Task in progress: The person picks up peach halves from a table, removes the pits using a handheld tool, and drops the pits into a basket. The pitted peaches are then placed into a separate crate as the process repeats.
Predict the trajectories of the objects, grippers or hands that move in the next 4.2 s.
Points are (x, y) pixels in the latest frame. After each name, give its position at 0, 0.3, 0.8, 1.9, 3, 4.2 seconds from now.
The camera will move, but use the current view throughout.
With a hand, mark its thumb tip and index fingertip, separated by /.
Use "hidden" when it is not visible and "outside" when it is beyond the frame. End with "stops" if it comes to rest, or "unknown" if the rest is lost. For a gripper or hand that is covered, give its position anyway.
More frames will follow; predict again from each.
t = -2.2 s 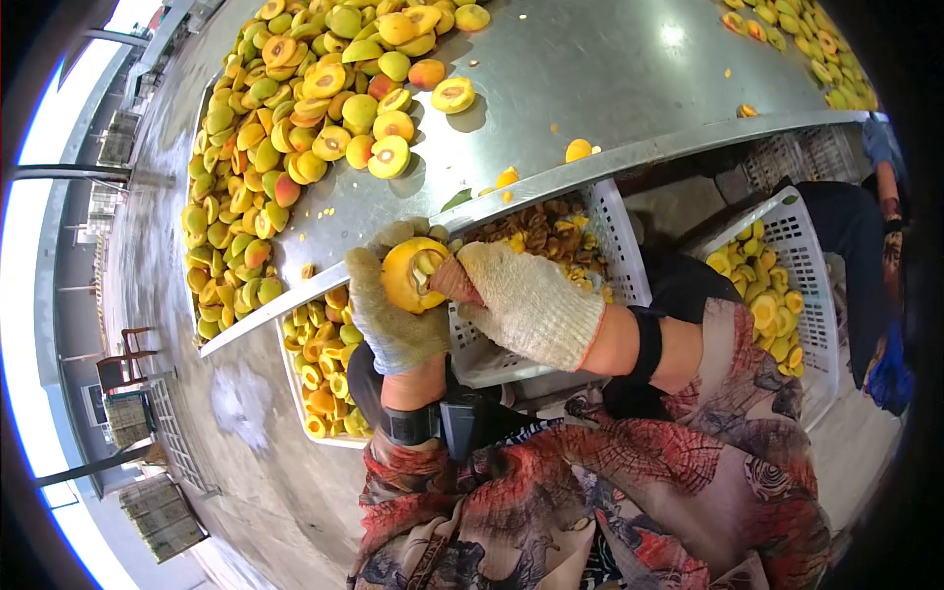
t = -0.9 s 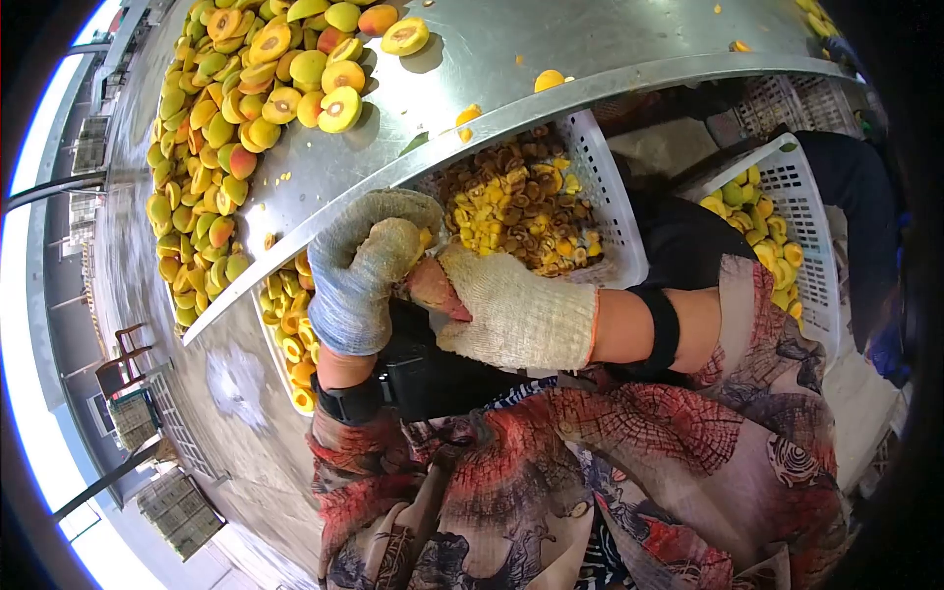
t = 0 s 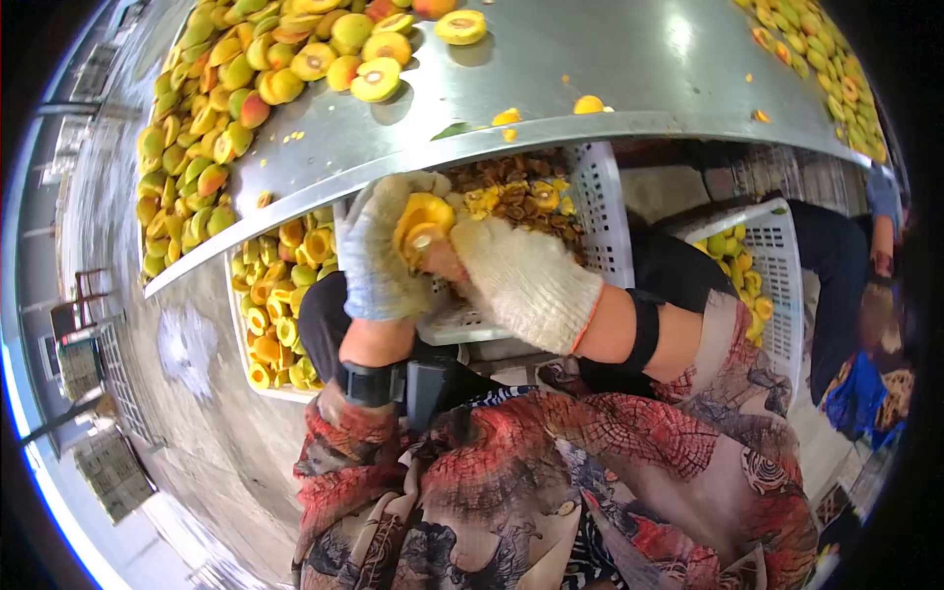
pitting tool with wrapped green handle: (441, 258) (458, 247) (460, 235) (480, 177) (459, 227) (452, 280)
orange-yellow peach half: (422, 226) (362, 238) hidden hidden hidden hidden
pale yellow peach half: (376, 80) (376, 80) (376, 80) (434, 138) (460, 195) (484, 226)
left hand: (391, 183)/(429, 184) (318, 205)/(346, 200) (191, 253)/(201, 243) (393, 113)/(418, 98) (408, 176)/(428, 145) (458, 215)/(474, 200)
right hand: (460, 263)/(469, 247) (471, 244)/(479, 232) (474, 246)/(483, 225) (479, 215)/(496, 176) (464, 257)/(459, 226) (456, 352)/(469, 314)

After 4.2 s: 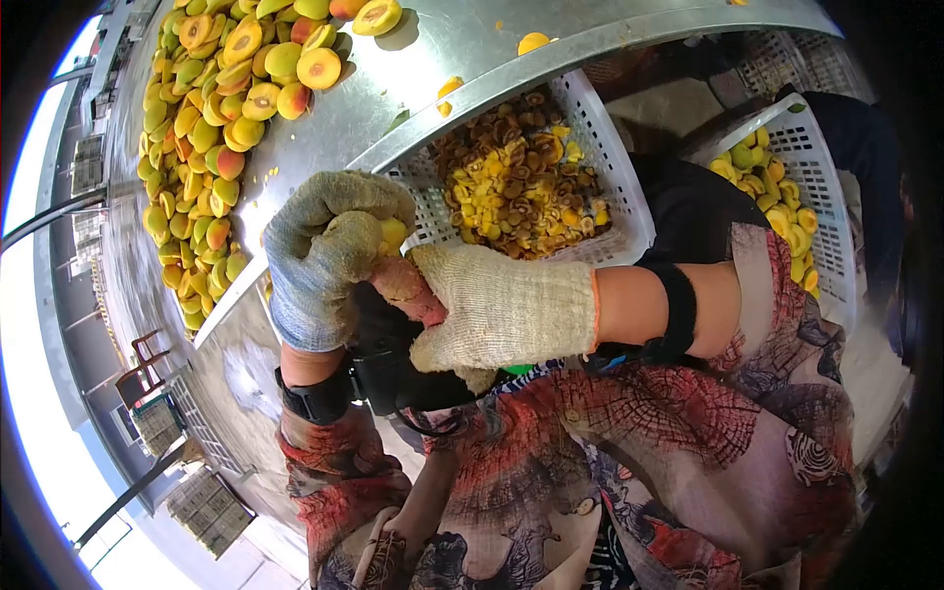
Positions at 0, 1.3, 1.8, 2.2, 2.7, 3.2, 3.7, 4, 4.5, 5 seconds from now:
pitting tool with wrapped green handle: (404, 286) (442, 228) (450, 233) (433, 216) (436, 182) (403, 218) (402, 243) (409, 260) (418, 290) (421, 300)
blushed orange peach half: (293, 100) (293, 100) (293, 100) (287, 101) (318, 217) (352, 226) (357, 243) (363, 253) (369, 259) (399, 256)
peach pit with yellow flesh: hidden (421, 229) (426, 232) (406, 213) hidden hidden hidden hidden hidden hidden
left hand: (367, 231)/(387, 205) (250, 286)/(248, 267) (285, 116)/(263, 92) (293, 101)/(275, 94) (322, 237)/(318, 181) (283, 226)/(331, 183) (290, 241)/(334, 196) (307, 248)/(344, 210) (330, 276)/(351, 231) (385, 259)/(405, 232)
right hand: (423, 357)/(430, 316) (471, 216)/(475, 203) (458, 227)/(479, 207) (448, 212)/(473, 199) (480, 185)/(478, 161) (427, 249)/(424, 213) (387, 257)/(412, 236) (405, 289)/(410, 259) (440, 332)/(429, 282) (442, 351)/(428, 318)

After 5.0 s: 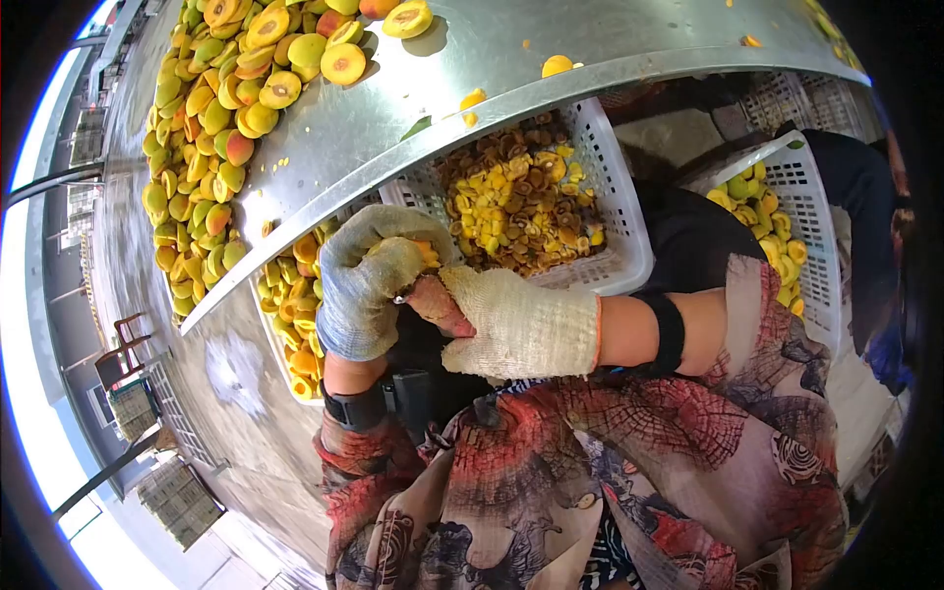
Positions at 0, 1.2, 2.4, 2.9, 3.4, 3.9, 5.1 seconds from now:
pitting tool with wrapped green handle: (434, 301) (453, 217) (429, 210) (436, 231) (429, 270) (433, 301) (462, 237)
orange-yellow peach half: (342, 63) (342, 63) (393, 186) (409, 204) (422, 233) (373, 230) hidden
yellow-green peach half: (345, 34) (345, 34) (345, 34) (345, 34) (345, 34) (345, 34) (339, 57)
left hand: (412, 256)/(429, 232) (309, 72)/(284, 50) (317, 163)/(367, 141) (345, 175)/(389, 160) (411, 196)/(428, 199) (323, 197)/(360, 187) (338, 60)/(316, 54)
right hand: (451, 352)/(440, 319) (490, 210)/(494, 198) (440, 227)/(444, 204) (435, 239)/(454, 223) (438, 294)/(439, 264) (463, 323)/(455, 305) (495, 228)/(498, 219)

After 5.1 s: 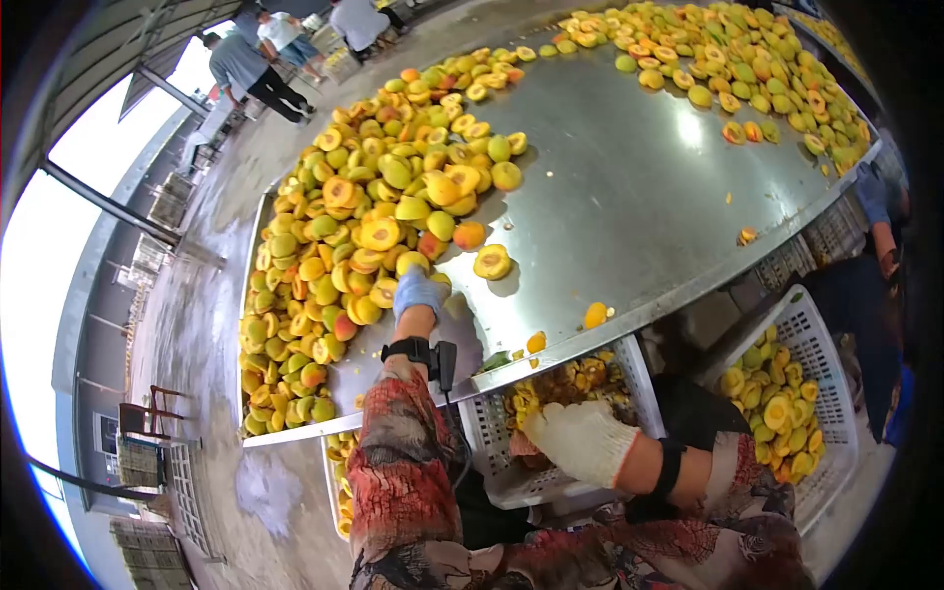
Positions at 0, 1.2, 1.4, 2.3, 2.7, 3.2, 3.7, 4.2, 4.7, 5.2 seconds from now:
pitting tool with wrapped green handle: (522, 442) (503, 435) (501, 439) (502, 468) (505, 473) (504, 481) (519, 456) (524, 449) (537, 399) (503, 407)
yellow-green peach half: (438, 282) (488, 430) (493, 436) (499, 446) (505, 445) (492, 450) hidden hidden hidden hidden
yellow peach half: (493, 263) (493, 263) (493, 263) (493, 263) (493, 263) (493, 263) (493, 263) (493, 263) (462, 291) (480, 405)
peach pit with yellow flesh: hidden hidden hidden hidden hidden (485, 455) (509, 452) hidden hidden hidden
left hand: (437, 284)/(420, 273) (454, 421)/(473, 397) (462, 428)/(485, 409) (477, 442)/(494, 425) (489, 446)/(505, 430) (454, 445)/(487, 429) (389, 444)/(378, 429) (472, 264)/(452, 243) (474, 289)/(465, 274) (432, 398)/(468, 366)
right hand: (544, 438)/(546, 432) (517, 449)/(518, 429) (514, 455)/(514, 433) (504, 498)/(490, 463) (509, 516)/(509, 502) (507, 526)/(503, 506) (531, 454)/(539, 442) (543, 449)/(542, 447) (561, 409)/(557, 401) (524, 424)/(519, 402)

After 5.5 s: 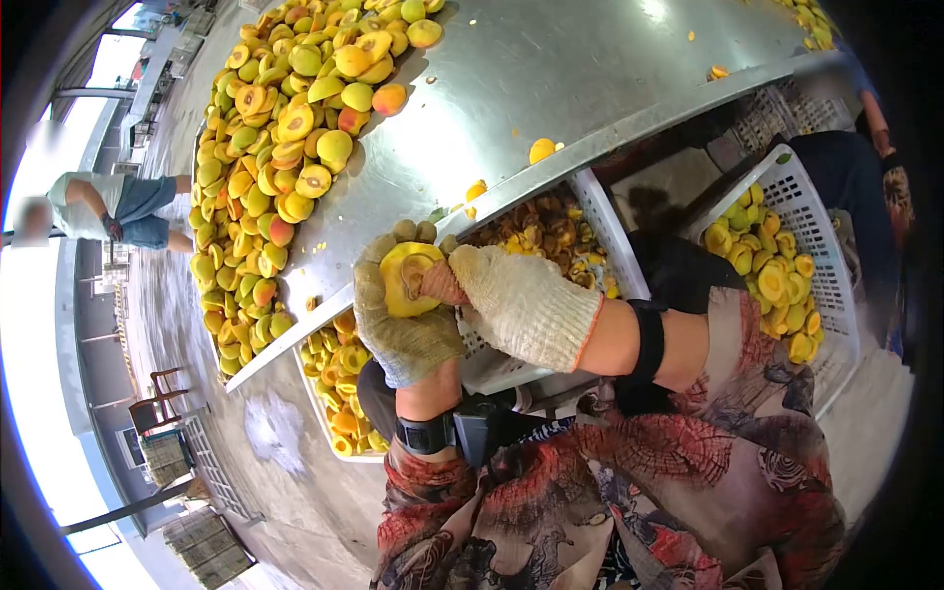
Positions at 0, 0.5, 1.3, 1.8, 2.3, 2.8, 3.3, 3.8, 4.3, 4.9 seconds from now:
pitting tool with wrapped green handle: (441, 282) (441, 296) (445, 329) (447, 340) (447, 351) (449, 375) (454, 373) (451, 369) (438, 359) (471, 339)
yellow peach half: (410, 279) (416, 285) (434, 298) (432, 304) (436, 326) (438, 346) (446, 343) (440, 337) (414, 331) (370, 334)
left hand: (352, 273)/(385, 235) (370, 281)/(392, 252) (408, 293)/(425, 275) (415, 299)/(432, 283) (417, 311)/(438, 300) (435, 328)/(447, 322) (437, 328)/(452, 321) (432, 318)/(445, 312) (389, 316)/(417, 301) (321, 328)/(352, 304)
right hand: (461, 292)/(464, 272) (459, 318)/(453, 290) (459, 367)/(433, 330) (456, 381)/(447, 351) (453, 407)/(453, 383) (455, 423)/(457, 405) (464, 421)/(477, 411) (457, 419)/(473, 409) (443, 405)/(452, 400) (494, 329)/(490, 314)

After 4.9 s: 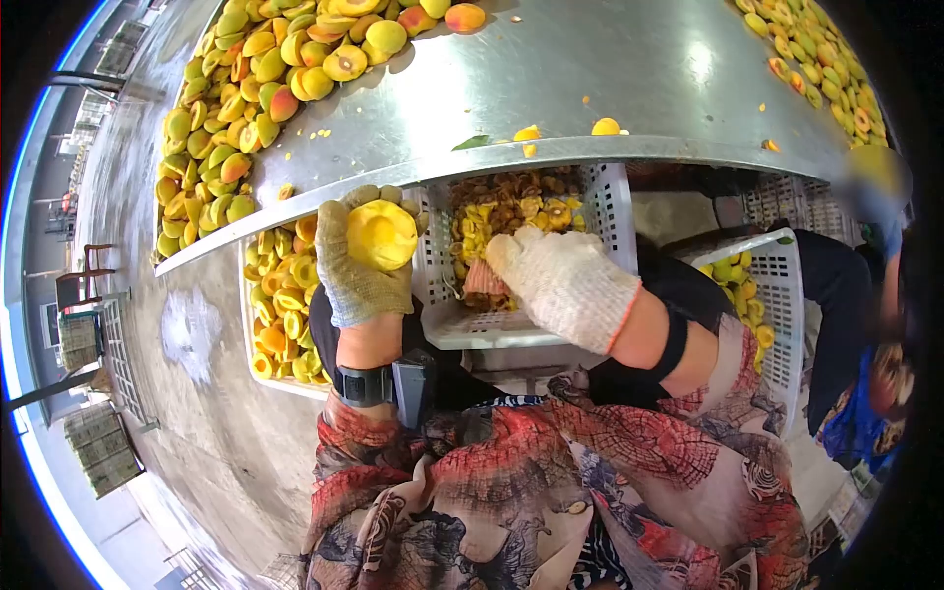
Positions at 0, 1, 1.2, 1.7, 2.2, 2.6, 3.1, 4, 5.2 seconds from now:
pitting tool with wrapped green handle: (484, 280) (478, 276) (477, 274) (476, 273) (498, 218) (490, 217) (481, 230) (461, 244) (485, 218)
golden peach half: (316, 83) hidden hidden hidden (432, 173) (458, 188) (480, 205) (465, 208) (471, 189)
left hand: (320, 210)/(366, 194) (313, 77)/(301, 47) (328, 89)/(318, 66) (316, 142)/(304, 121) (378, 157)/(425, 136) (400, 155)/(437, 138) (426, 178)/(462, 157) (423, 175)/(454, 164) (432, 206)/(448, 156)
right hand: (514, 278)/(514, 261) (510, 280)/(508, 264) (509, 275)/(509, 261) (499, 279)/(504, 264) (491, 268)/(510, 225) (498, 255)/(508, 221) (495, 256)/(498, 230) (474, 278)/(476, 239) (498, 253)/(489, 222)

